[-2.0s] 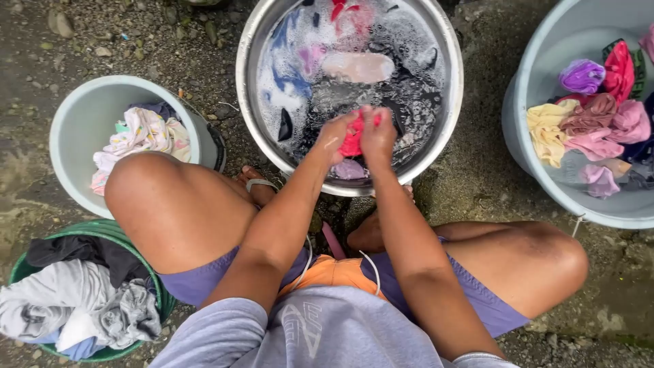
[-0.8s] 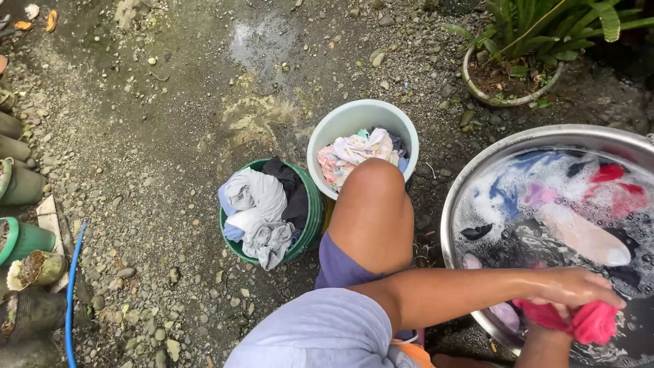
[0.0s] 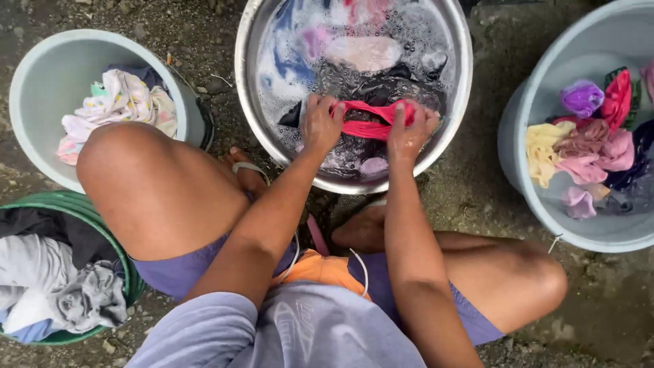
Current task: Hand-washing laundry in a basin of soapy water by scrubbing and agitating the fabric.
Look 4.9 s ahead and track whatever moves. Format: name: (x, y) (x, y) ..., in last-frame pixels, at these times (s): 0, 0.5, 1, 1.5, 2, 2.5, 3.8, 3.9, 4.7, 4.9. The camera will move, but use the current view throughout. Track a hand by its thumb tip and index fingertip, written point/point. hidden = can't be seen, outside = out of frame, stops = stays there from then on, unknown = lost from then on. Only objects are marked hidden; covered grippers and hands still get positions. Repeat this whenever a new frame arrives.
bright pink-red garment: (368, 120) (364, 126) (381, 126) (377, 140) (352, 120) (340, 126) (357, 109) (357, 110) (380, 123) (363, 124)
left hand: (341, 107)/(336, 109) (345, 155)/(340, 155) (372, 101)/(374, 104) (384, 117)/(380, 132) (364, 134)/(357, 131) (355, 133)/(355, 133) (352, 116)/(334, 109) (356, 126)/(336, 116) (383, 91)/(382, 98) (363, 88)/(364, 105)
right hand: (398, 108)/(405, 103) (347, 141)/(351, 132) (422, 113)/(395, 111) (403, 105)/(394, 120) (389, 110)/(379, 114) (361, 131)/(357, 132) (378, 112)/(390, 104) (362, 122)/(370, 114) (422, 102)/(393, 95) (373, 101)/(365, 113)

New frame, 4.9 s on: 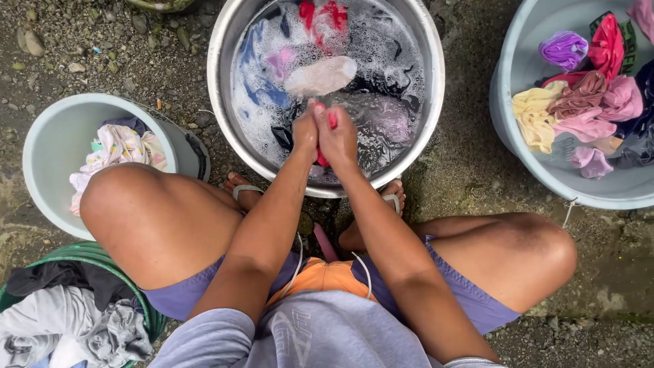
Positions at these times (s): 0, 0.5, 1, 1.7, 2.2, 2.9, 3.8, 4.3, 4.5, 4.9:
bright pink-red garment: (325, 131) (326, 122) (329, 124) (331, 134) (325, 141) (338, 131) (321, 145) (321, 120) (328, 129) (336, 132)
left hand: (320, 97)/(328, 113) (325, 107)/(312, 109) (319, 159)/(314, 159) (320, 111)/(330, 121) (314, 113)/(327, 129) (320, 161)/(314, 153) (320, 122)/(324, 124) (328, 144)/(326, 122) (322, 151)/(316, 147) (319, 156)/(314, 159)
right hand: (324, 108)/(323, 120) (340, 116)/(355, 103) (329, 157)/(334, 156) (354, 105)/(336, 114) (351, 115)/(355, 130) (336, 159)/(341, 159) (314, 122)/(319, 135) (328, 134)/(335, 127) (330, 143)/(337, 150) (342, 160)/(350, 160)

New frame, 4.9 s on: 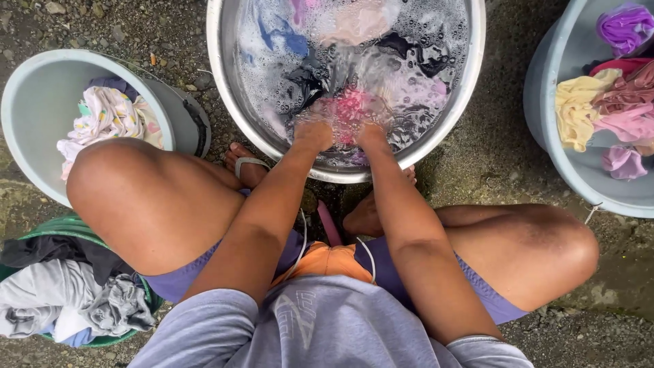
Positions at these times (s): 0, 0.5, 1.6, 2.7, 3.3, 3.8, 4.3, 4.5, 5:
bright pink-red garment: (349, 110) (394, 114) (339, 133) (348, 126) (458, 173) (393, 149) (579, 117) outside outside
dark blue garment: (278, 31) (278, 31) (278, 31) (278, 31) (278, 31) (278, 31) (278, 31) (278, 31) (271, 47)
left hand: (329, 137)/(323, 139) (370, 128)/(378, 110) (333, 105)/(340, 106) (357, 76)/(370, 91) (351, 138)/(343, 138) (355, 146)/(345, 135) (355, 144)/(340, 129) (353, 144)/(349, 149) (295, 97)/(288, 75)
right hand: (354, 144)/(363, 143) (418, 84)/(424, 93) (318, 133)/(324, 151) (324, 117)/(323, 120) (446, 99)/(432, 129) (405, 94)/(395, 119) unknown

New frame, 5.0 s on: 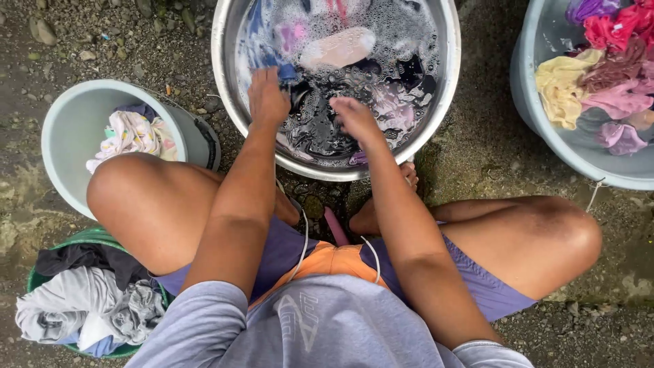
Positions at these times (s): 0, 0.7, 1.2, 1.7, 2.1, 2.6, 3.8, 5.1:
dark blue garment: (266, 56) (340, 85) (347, 79) (335, 120) (326, 104) (332, 113) (335, 98) (346, 116)
left hand: (285, 88)/(278, 69) (348, 84)/(347, 90) (339, 50)/(345, 62) (328, 94)/(331, 106) (332, 129)/(314, 112) (309, 88)/(313, 102) (339, 117)/(325, 107) (326, 84)/(319, 91)
right hand: (333, 98)/(336, 98) (351, 83)/(342, 95) (369, 61)/(353, 63) (342, 89)/(348, 101) (337, 114)/(343, 95) (362, 105)/(372, 103) (351, 101)/(357, 91) (373, 77)/(374, 100)

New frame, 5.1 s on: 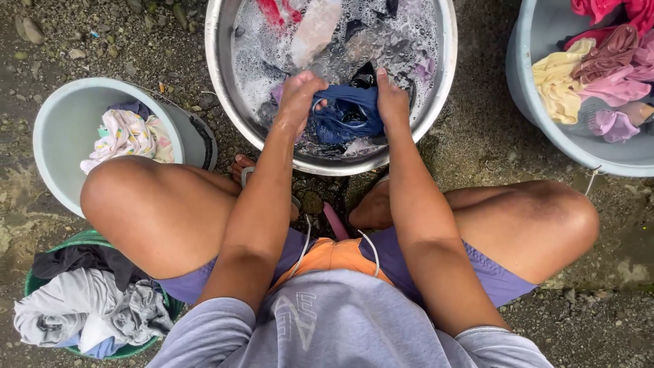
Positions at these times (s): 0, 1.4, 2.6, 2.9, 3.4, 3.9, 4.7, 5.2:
dark blue garment: (345, 112) (348, 85) (322, 105) (338, 95) (334, 103) (329, 115) (330, 100) (326, 95)
left hand: (326, 81)/(319, 88) (338, 90)/(332, 115) (312, 75)/(323, 87) (330, 69)/(334, 91) (329, 118)/(318, 108) (330, 84)/(323, 95) (318, 75)/(330, 81) (326, 117)/(321, 115)
right hand: (372, 73)/(372, 97) (348, 94)/(349, 82) (287, 102)/(305, 93) (322, 73)/(331, 89) (333, 105)/(341, 89) (346, 113)/(348, 115) (295, 105)/(312, 121) (330, 112)/(335, 105)

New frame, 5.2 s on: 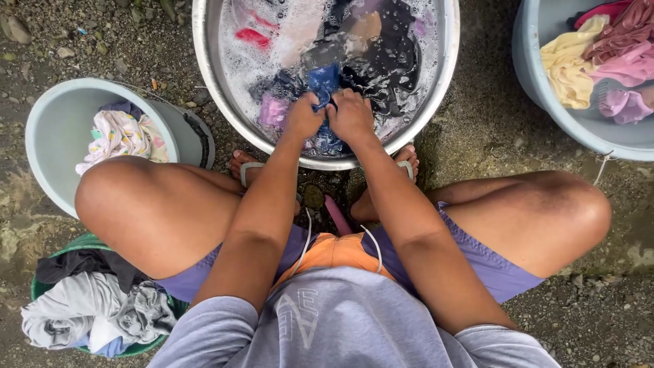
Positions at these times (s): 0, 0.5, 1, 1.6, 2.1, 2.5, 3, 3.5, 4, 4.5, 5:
dark blue garment: (324, 86) (341, 99) (326, 116) (330, 99) (355, 88) (311, 80) (336, 85) (322, 72) (327, 93) (348, 51) (323, 80)
left hand: (324, 109)/(320, 107) (331, 63)/(336, 75) (306, 60)/(323, 83) (324, 134)/(317, 131) (355, 63)/(366, 65) (310, 54)/(315, 63) (321, 42)/(301, 55) (321, 108)/(316, 106) (340, 102)/(328, 114) (329, 27)/(347, 43) (312, 58)/(324, 72)
right hand: (328, 104)/(334, 97) (361, 66)/(349, 73) (313, 70)/(330, 89) (330, 120)/(332, 108) (374, 70)/(353, 75) (335, 61)/(326, 78) (384, 39)/(380, 60) (330, 95)/(327, 85) (341, 100)/(340, 98) (398, 53)/(354, 57) (302, 68)/(314, 78)

